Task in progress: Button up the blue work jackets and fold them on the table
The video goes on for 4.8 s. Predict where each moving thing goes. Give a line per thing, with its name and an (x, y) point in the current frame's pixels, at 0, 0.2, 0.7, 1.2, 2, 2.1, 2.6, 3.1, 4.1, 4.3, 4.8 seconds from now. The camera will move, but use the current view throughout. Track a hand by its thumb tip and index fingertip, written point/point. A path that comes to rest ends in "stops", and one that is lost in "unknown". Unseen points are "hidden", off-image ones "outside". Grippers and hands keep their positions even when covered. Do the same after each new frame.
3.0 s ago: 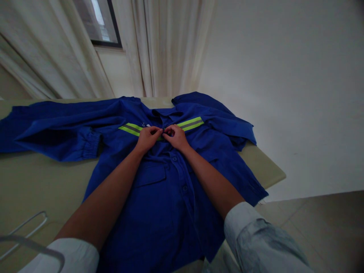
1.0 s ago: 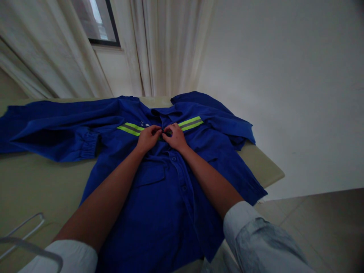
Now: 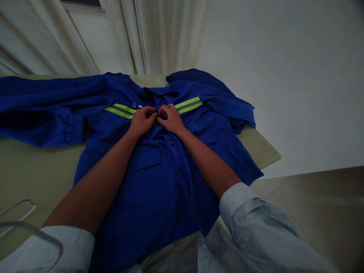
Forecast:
blue work jacket with reflective stripes: (164, 157) (164, 156) (165, 154) (166, 159) (169, 159) (166, 157) (166, 161) (161, 157) (161, 152) (158, 150) (156, 151)
left hand: (156, 114)/(156, 111) (156, 114)/(156, 110) (153, 113)/(152, 112) (166, 198)/(165, 170) (180, 123)/(166, 114) (174, 120)/(163, 111) (180, 127)/(172, 117) (175, 126)/(167, 115) (163, 95)/(161, 83) (147, 86)/(147, 87) (139, 89)/(138, 89)
right hand: (158, 117)/(158, 114) (157, 117)/(158, 115) (159, 113)/(157, 109) (159, 121)/(163, 119) (169, 242)/(168, 196) (177, 237)/(177, 191) (195, 229)/(179, 219) (173, 261)/(168, 217) (168, 123)/(167, 117) stops

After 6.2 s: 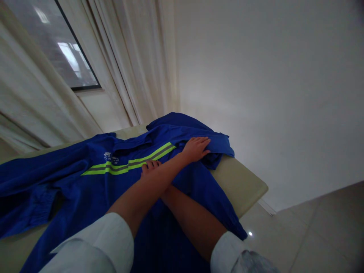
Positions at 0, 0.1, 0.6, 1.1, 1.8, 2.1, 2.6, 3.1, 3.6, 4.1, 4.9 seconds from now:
blue work jacket with reflective stripes: (134, 199) (132, 197) (146, 203) (143, 210) (141, 212) (143, 212) (142, 213) (135, 220) (141, 215) (137, 215) (143, 210)
left hand: (209, 151)/(210, 140) (217, 154)/(216, 141) (212, 149)/(214, 145) unknown
right hand: (142, 173)/(143, 169) (142, 173)/(143, 169) (143, 174)/(143, 169) (145, 173)/(143, 169) (185, 138)/(180, 139) (179, 143)/(180, 142) (173, 146)/(179, 146) (170, 147)/(172, 150) (178, 143)/(169, 148) (168, 146)/(167, 148) (163, 147)/(161, 153)

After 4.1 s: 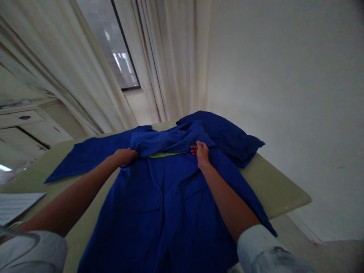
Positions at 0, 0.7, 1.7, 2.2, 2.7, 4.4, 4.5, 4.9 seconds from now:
blue work jacket with reflective stripes: (168, 193) (173, 190) (170, 192) (171, 192) (164, 187) (160, 158) (161, 160) (160, 164)
right hand: (197, 141)/(196, 143) (192, 141)/(190, 146) (204, 136)/(206, 141) (198, 141)/(203, 137) (195, 141)/(201, 135) (205, 131)/(212, 125) (208, 147)/(217, 141) (209, 152)/(219, 152)

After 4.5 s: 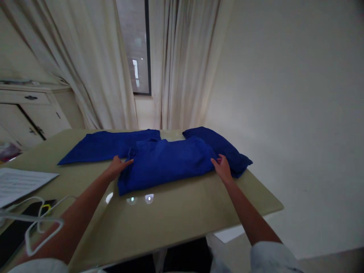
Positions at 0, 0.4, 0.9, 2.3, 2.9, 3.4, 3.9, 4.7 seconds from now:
blue work jacket with reflective stripes: (169, 162) (171, 166) (174, 193) (175, 199) (158, 199) (163, 192) (177, 190) (219, 135)
right hand: (212, 157)/(218, 153) (212, 161)/(218, 163) (224, 168)/(236, 168) (196, 161)/(192, 160) (200, 162)/(197, 162) (205, 155)/(209, 147) (221, 178)/(228, 177) (216, 109)/(226, 102)

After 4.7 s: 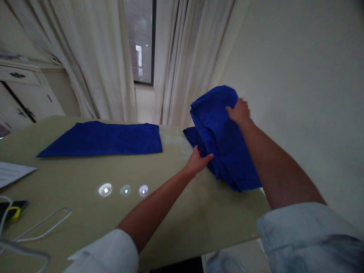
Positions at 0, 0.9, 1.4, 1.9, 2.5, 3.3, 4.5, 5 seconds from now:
blue work jacket with reflective stripes: (227, 140) (230, 160) stops
blue work jacket with reflective stripes: (108, 140) (152, 172) (161, 175) (158, 213) (166, 190) (166, 192) (170, 186) (168, 186)
left hand: (213, 153)/(198, 142) (177, 181)/(177, 169) (115, 167)/(116, 160) unknown
right hand: (225, 107)/(238, 101) (194, 161)/(199, 156) (215, 171)/(213, 168) (204, 165)/(206, 164) (197, 144)/(202, 135) (229, 128)/(229, 122) (219, 159)/(221, 153) (218, 159)/(220, 153)

